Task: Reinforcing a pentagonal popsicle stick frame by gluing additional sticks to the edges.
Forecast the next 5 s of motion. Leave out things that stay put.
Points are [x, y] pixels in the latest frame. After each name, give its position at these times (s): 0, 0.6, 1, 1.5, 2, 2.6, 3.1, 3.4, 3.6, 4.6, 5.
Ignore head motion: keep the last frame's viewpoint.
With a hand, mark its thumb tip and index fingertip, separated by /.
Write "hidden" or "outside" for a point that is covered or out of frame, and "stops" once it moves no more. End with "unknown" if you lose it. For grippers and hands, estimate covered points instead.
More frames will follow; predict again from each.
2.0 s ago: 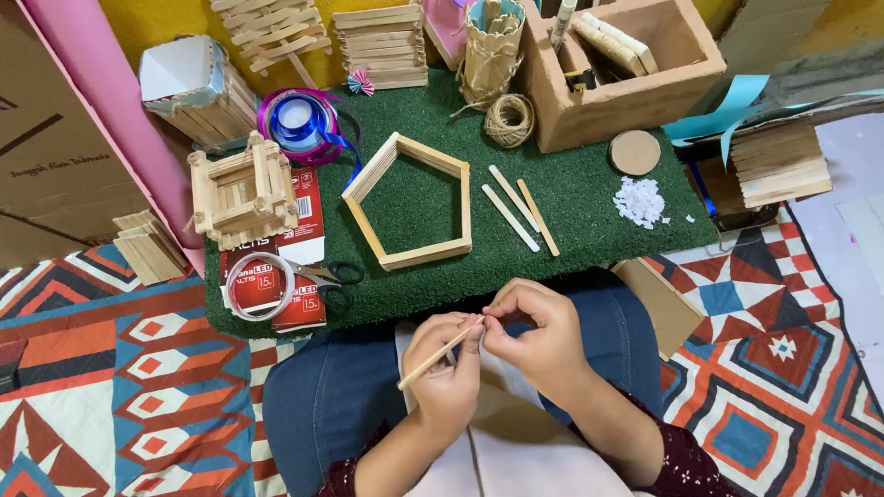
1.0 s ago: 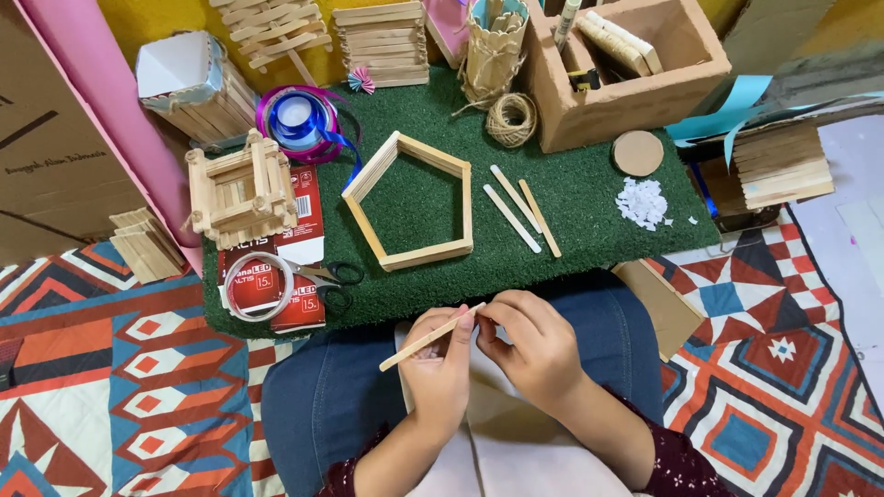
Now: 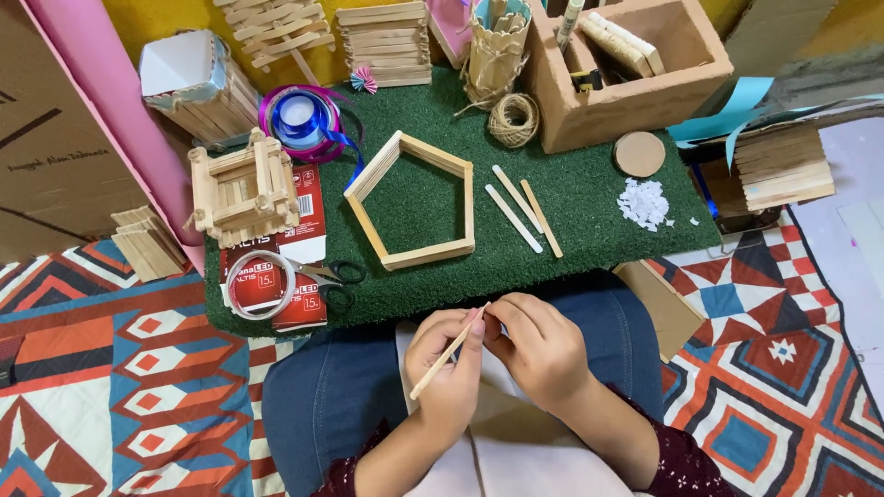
wooden popsicle stick: [447, 353] [437, 346] [435, 345] [441, 356] [442, 352] [440, 348] [432, 320] [380, 299] [377, 296] [482, 236] [491, 195]
left hand: [483, 326]/[479, 329] [479, 326]/[477, 335] [476, 322]/[475, 325] [477, 324]/[473, 325] [479, 322]/[476, 325] [477, 323]/[476, 323] [470, 315]/[470, 309] [416, 304]/[422, 301] [405, 302]/[409, 302] [490, 209]/[503, 203] [488, 251]/[457, 210]
right hand: [485, 325]/[490, 305] [491, 323]/[491, 313] [488, 319]/[487, 307] [485, 324]/[484, 306] [480, 318]/[484, 300] [477, 322]/[486, 309] [521, 304]/[518, 298] [657, 186]/[656, 188] [657, 193]/[661, 188] [481, 214]/[471, 231] [487, 195]/[487, 193]

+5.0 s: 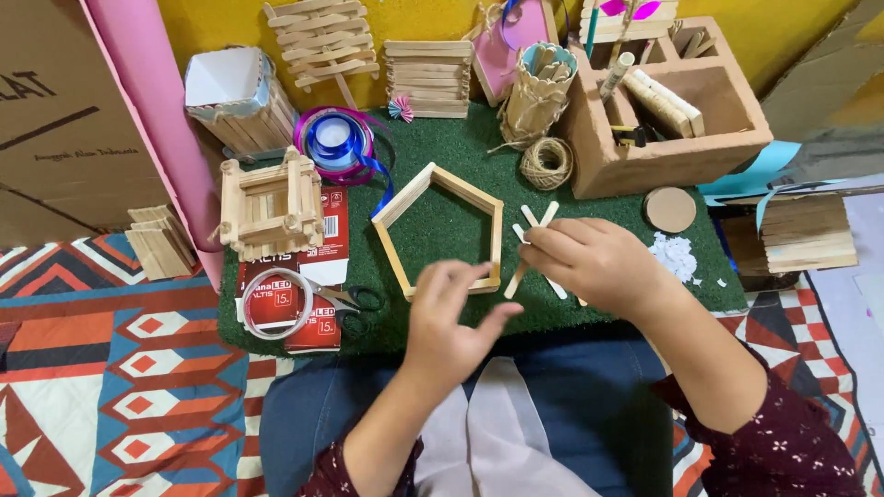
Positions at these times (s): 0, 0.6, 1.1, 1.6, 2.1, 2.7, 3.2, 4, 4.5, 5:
wooden popsicle stick: [530, 250] [504, 254] [495, 244] stops
left hand: [523, 308]/[496, 263] [494, 282]/[486, 283] [484, 274]/[477, 281] [501, 274]/[490, 274] [501, 278]/[490, 272] [507, 280]/[489, 274] [498, 276]/[491, 274] [496, 275]/[497, 273] stops
right hand: [527, 250]/[526, 248] [524, 213]/[521, 208] [520, 210]/[511, 208] [500, 199]/[493, 202] [506, 198]/[493, 194] [505, 201]/[496, 198] [504, 203]/[495, 199] [507, 200]/[496, 198] [515, 200]/[500, 206] [531, 214]/[497, 208]

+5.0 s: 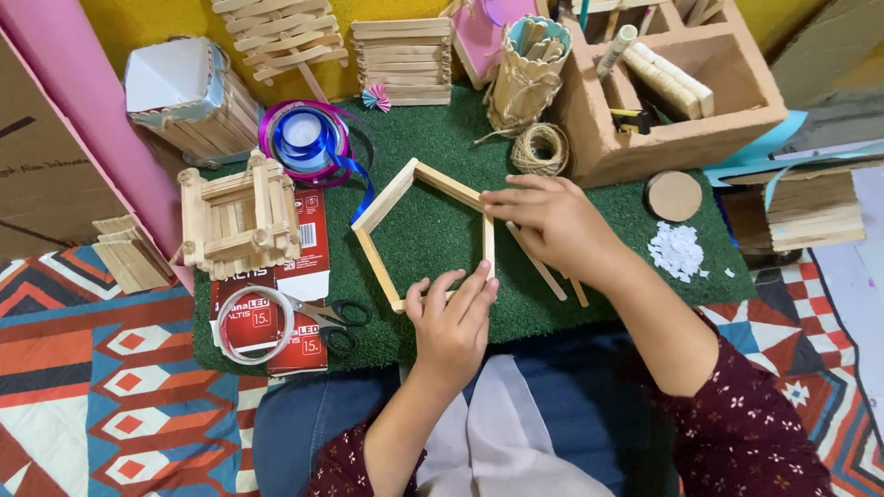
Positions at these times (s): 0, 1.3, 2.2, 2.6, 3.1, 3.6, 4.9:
wooden popsicle stick: [489, 246] [504, 269] stops
wooden popsicle stick: [539, 265] [524, 410] [522, 409] [519, 405] [516, 404] [515, 402] [520, 419]
left hand: [491, 290]/[497, 281] [525, 385]/[525, 387] [526, 437]/[536, 408] [520, 436]/[530, 413] [518, 434]/[529, 410] [516, 435]/[528, 410] [533, 412]/[531, 395]
right hand: [526, 213]/[488, 208] [539, 388]/[529, 385] [536, 411]/[537, 390] [533, 407]/[536, 392] [529, 405]/[534, 391] [528, 407]/[531, 390] [576, 353]/[576, 346]

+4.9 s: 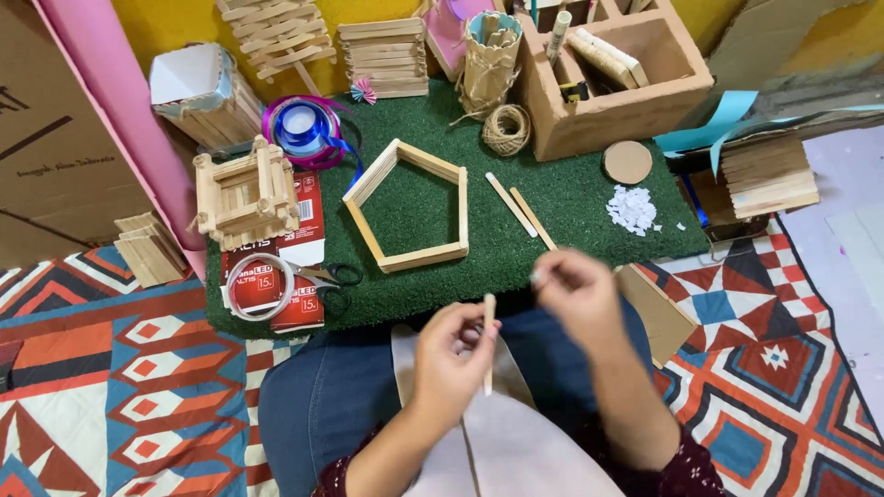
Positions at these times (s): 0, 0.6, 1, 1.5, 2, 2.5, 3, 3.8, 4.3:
wooden popsicle stick: [489, 344] [450, 307] [446, 302] [435, 312] [437, 329] [442, 334] [447, 338] [446, 340] [442, 331]
left hand: [497, 331]/[495, 316] [443, 291]/[432, 274] [434, 297]/[423, 292] [475, 313]/[472, 305] [479, 319]/[476, 320] [483, 323]/[478, 326] [487, 325]/[481, 330] [484, 322]/[479, 331] [479, 316]/[473, 321]
right hand: [538, 285]/[536, 277] [647, 204]/[643, 197] [499, 327]/[491, 303] [490, 317]/[487, 300] [483, 324]/[490, 312] [487, 326]/[498, 319] [490, 328]/[499, 321] [487, 322]/[493, 312] [487, 316]/[489, 300]

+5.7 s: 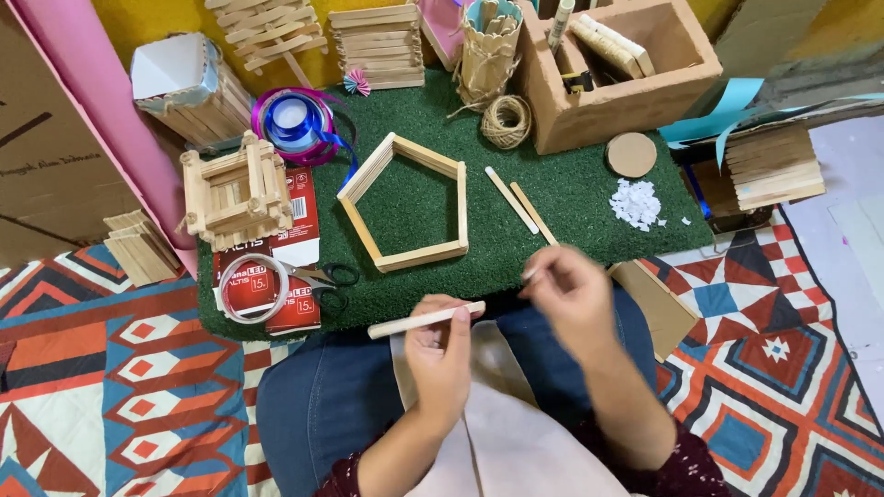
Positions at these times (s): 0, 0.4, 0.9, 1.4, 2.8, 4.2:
wooden popsicle stick: [427, 319] [385, 282] [386, 251] [361, 210] [360, 222] [355, 220]
left hand: [466, 312]/[461, 309] [407, 304]/[410, 286] [346, 223]/[372, 213] [326, 177]/[338, 156] [329, 186]/[338, 166] [316, 186]/[333, 166]
right hand: [534, 283]/[530, 275] [641, 195]/[646, 191] [430, 288]/[432, 260] [366, 240]/[368, 235] [361, 247]/[364, 240] [369, 248]/[361, 243]

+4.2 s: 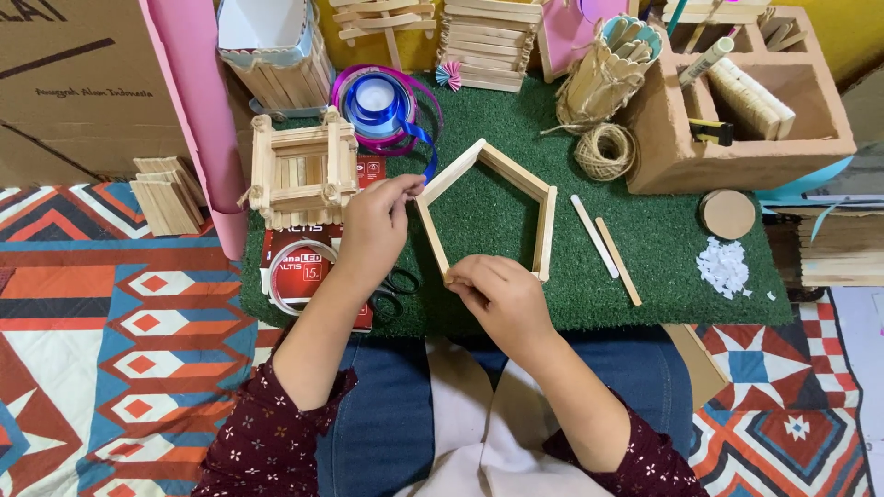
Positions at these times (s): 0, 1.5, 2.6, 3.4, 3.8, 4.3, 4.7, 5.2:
wooden popsicle stick: [594, 236] [594, 236] [594, 236] [594, 236] [594, 236] [601, 239] [527, 325] [503, 370]
darker wooden popsicle stick: [617, 261] [617, 261] [617, 261] [617, 261] [617, 261] [617, 261] [617, 261] [627, 277]
left hand: [402, 196]/[426, 179] [413, 193]/[422, 201] [411, 210]/[424, 204] [439, 235]/[425, 210] [437, 234]/[424, 209] [486, 299]/[486, 263] [557, 351]/[549, 311] [516, 371]/[522, 352]
right hand: [450, 277]/[447, 273] [452, 279]/[449, 274] [452, 282]/[450, 277] [446, 290]/[446, 278] [495, 307]/[485, 275] [616, 265]/[617, 262] [559, 366]/[555, 354] [642, 299]/[644, 296]

